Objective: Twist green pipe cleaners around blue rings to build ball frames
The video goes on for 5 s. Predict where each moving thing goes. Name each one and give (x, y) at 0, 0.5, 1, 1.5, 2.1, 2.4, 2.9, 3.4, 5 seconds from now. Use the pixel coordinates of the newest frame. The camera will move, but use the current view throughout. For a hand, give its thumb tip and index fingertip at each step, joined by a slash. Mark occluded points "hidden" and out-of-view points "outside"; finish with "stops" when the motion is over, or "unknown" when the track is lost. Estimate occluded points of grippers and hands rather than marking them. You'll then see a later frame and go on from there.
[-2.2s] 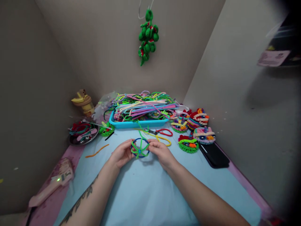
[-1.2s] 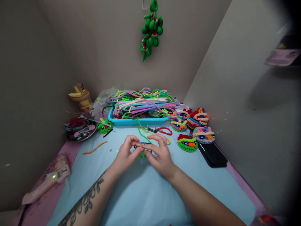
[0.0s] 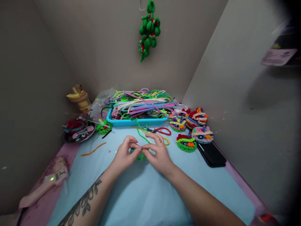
blue ring frame with green spokes: (140, 153) (140, 153) (142, 153) (145, 147) (141, 143) (140, 145) (139, 151) stops
left hand: (141, 148)/(137, 144) (140, 149)/(138, 145) (141, 149)/(142, 151) (139, 143)/(143, 143) (135, 142)/(136, 142) (135, 142)/(136, 139) (127, 147)/(129, 145) (132, 152)/(135, 149) (126, 151)/(129, 145)
right hand: (145, 149)/(141, 149) (145, 148)/(142, 150) (146, 148)/(144, 151) (151, 140)/(151, 143) (150, 142)/(149, 138) (149, 145)/(146, 144) (153, 147)/(147, 145) (142, 157)/(143, 145) unknown

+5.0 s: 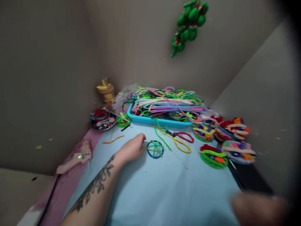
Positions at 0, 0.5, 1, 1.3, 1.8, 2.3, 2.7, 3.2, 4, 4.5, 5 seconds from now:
blue ring frame with green spokes: (155, 149) (155, 149) (154, 151) (154, 149) (157, 149) (156, 143) (166, 138) (163, 140) (166, 137) (165, 140) (162, 143)
left hand: (143, 148)/(146, 142) (148, 155)/(149, 153) (148, 155)/(150, 148) (149, 157)/(150, 147) (154, 157)/(154, 146) (156, 145)/(150, 137) (158, 149)/(159, 145) (159, 150)/(160, 151) (156, 148)/(158, 141) (158, 142)/(159, 142) (161, 147)/(159, 149)

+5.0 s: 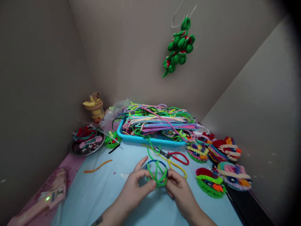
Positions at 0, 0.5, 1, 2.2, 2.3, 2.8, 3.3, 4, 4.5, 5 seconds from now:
blue ring frame with green spokes: (157, 173) (155, 171) (145, 162) (124, 149) (124, 149) (128, 151) (128, 152) (130, 153) (131, 153) (129, 151)
long green pipe cleaner: hidden hidden hidden hidden hidden hidden hidden hidden (123, 123) (147, 135)
bundle of straight pastel pipe cleaners: (161, 124) (161, 124) (161, 124) (161, 124) (161, 124) (155, 112) (159, 107) (163, 115) stops
left hand: (156, 182)/(154, 184) (153, 179)/(153, 182) (142, 169)/(142, 174) (121, 151)/(122, 153) (121, 151)/(122, 153) (123, 151)/(123, 154) (123, 152)/(124, 154) (124, 154)/(125, 154) (125, 154)/(126, 154) (126, 151)/(126, 154)
right hand: (162, 178)/(165, 183) (161, 177)/(162, 181) (163, 170)/(163, 164) (131, 114)/(131, 115) (132, 115)/(132, 114) (150, 111)/(147, 105) (155, 106)/(158, 100) (141, 130)/(136, 129) (124, 121)/(125, 123) (144, 129)/(151, 132)

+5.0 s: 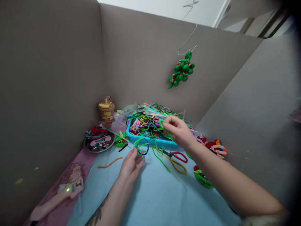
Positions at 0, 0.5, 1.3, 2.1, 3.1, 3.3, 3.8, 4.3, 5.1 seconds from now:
blue ring frame with green spokes: (141, 148) (151, 164) (153, 162) stops
long green pipe cleaner: (165, 130) (163, 161) (163, 155) (158, 149) (154, 147) (154, 146) (163, 144) (164, 145) (166, 158)
left hand: (139, 147)/(139, 150) (154, 159)/(155, 157) (153, 159)/(152, 159) (141, 147)/(137, 146) (132, 143)/(128, 142) (131, 143)/(128, 141) (136, 149)/(133, 142) (142, 150)/(138, 145) (158, 164)/(159, 164)
right hand: (163, 125)/(167, 128) (160, 156)/(163, 161) (176, 154)/(174, 155) (185, 152)/(180, 153) (177, 163)/(174, 164) (178, 159)/(177, 162) (196, 144)/(194, 146) (195, 143)/(192, 143) (154, 133)/(154, 136)

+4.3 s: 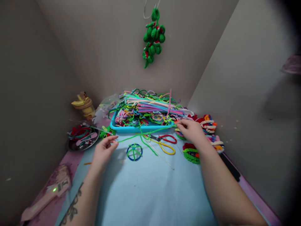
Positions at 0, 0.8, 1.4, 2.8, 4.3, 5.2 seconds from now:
long green pipe cleaner: (145, 133) (146, 146) (149, 142) (159, 142) (159, 145) (162, 146)
left hand: (120, 143)/(118, 138) (137, 154)/(139, 153) (136, 154)/(137, 152) (136, 152)/(135, 145) (138, 152)/(139, 145) (138, 152)/(138, 145)
right hand: (178, 125)/(176, 125) (135, 123)/(136, 126) (147, 120)/(143, 118) (142, 152)/(140, 154) (142, 152)/(142, 152) (143, 153)/(143, 154)

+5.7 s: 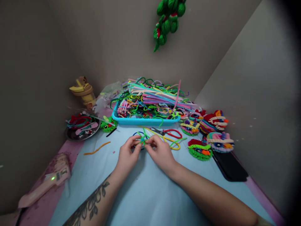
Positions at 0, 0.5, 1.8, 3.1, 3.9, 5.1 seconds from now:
blue ring frame with green spokes: (141, 141) (141, 143) (142, 140) (140, 138) (130, 135) (147, 148)
long green pipe cleaner: (171, 144) (170, 146) (171, 141) (170, 140) (147, 133) (155, 130)
left hand: (141, 144)/(141, 137) (139, 140)/(134, 135) (143, 145)/(137, 134) (142, 145)/(138, 136) (128, 134)/(124, 129) (141, 145)/(141, 139)
right hand: (147, 145)/(147, 144) (145, 149)/(144, 149) (149, 145)/(151, 145) (149, 146)/(147, 147) (164, 132)/(159, 131) (155, 131)/(157, 134)

